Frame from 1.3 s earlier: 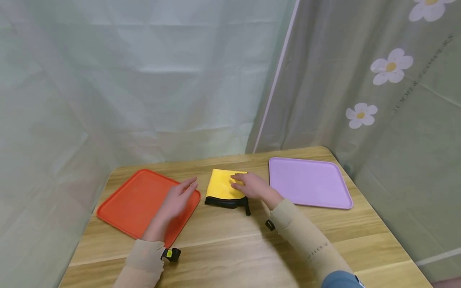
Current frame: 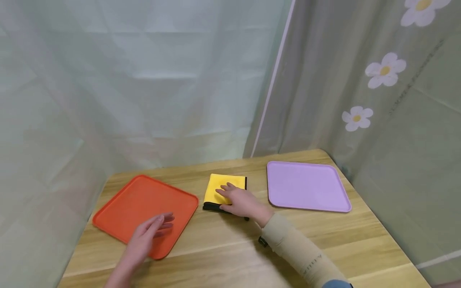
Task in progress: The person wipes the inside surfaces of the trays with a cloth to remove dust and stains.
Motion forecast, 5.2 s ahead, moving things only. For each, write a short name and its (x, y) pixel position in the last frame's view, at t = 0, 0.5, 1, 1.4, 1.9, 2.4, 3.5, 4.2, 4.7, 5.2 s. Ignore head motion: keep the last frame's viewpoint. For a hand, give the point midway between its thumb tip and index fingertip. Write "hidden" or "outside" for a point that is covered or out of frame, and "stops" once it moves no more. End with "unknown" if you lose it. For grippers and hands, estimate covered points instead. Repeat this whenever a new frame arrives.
left hand: (160, 214) (149, 213) (149, 214) (147, 215) (147, 212) (144, 212) (141, 215) (137, 217) (132, 217) (127, 217)
right hand: (210, 200) (207, 203) (207, 204) (207, 206) (206, 205) (209, 200) (207, 199) (207, 198) (210, 195) (217, 191)

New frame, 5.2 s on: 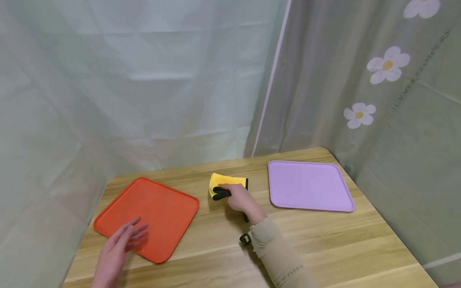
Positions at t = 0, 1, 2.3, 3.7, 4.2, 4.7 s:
yellow cloth with black trim: (228, 187) (241, 177) (247, 172) (248, 172) (249, 172) (251, 166)
right hand: (218, 192) (233, 173) (238, 169) (240, 169) (241, 168) (245, 165)

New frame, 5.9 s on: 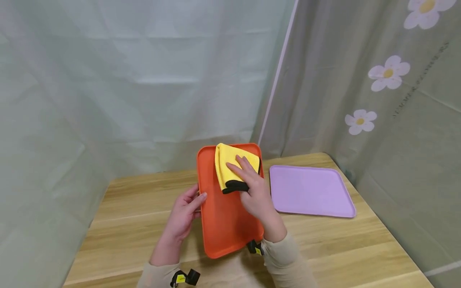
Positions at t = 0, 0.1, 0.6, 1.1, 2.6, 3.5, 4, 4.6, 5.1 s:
yellow cloth with black trim: (236, 167) (234, 169) (229, 174) (233, 175) (247, 170) (246, 168) (243, 170) (232, 174) (228, 176)
right hand: (230, 175) (227, 179) (220, 185) (221, 183) (239, 176) (240, 174) (236, 177) (224, 182) (219, 184)

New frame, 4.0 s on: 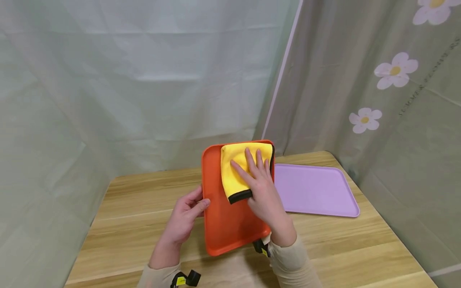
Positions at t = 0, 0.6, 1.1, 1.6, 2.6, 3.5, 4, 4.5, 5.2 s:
yellow cloth with black trim: (246, 170) (234, 173) (231, 176) (232, 175) (245, 169) (240, 172) (232, 176) (226, 181) (227, 181)
left hand: (202, 193) (204, 191) (203, 191) (202, 191) (197, 189) stops
right hand: (239, 177) (227, 182) (222, 184) (224, 185) (239, 179) (234, 180) (225, 185) (218, 191) (219, 191)

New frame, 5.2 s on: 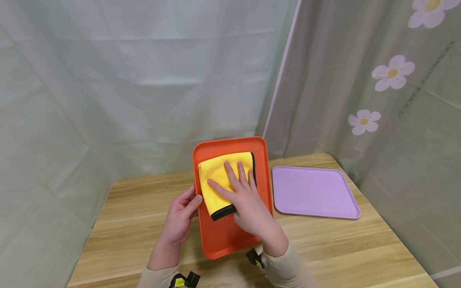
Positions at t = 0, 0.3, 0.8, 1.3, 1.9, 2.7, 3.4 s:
yellow cloth with black trim: (227, 183) (230, 180) (238, 177) (235, 180) (225, 186) (223, 188) (234, 182)
orange tray: (232, 196) (230, 195) (226, 193) (226, 193) (228, 192) (228, 191) (222, 189)
left hand: (196, 189) (193, 189) (187, 189) (188, 187) (190, 186) (189, 185) (182, 183)
right hand: (219, 194) (224, 192) (231, 188) (226, 190) (217, 197) (216, 200) (229, 192)

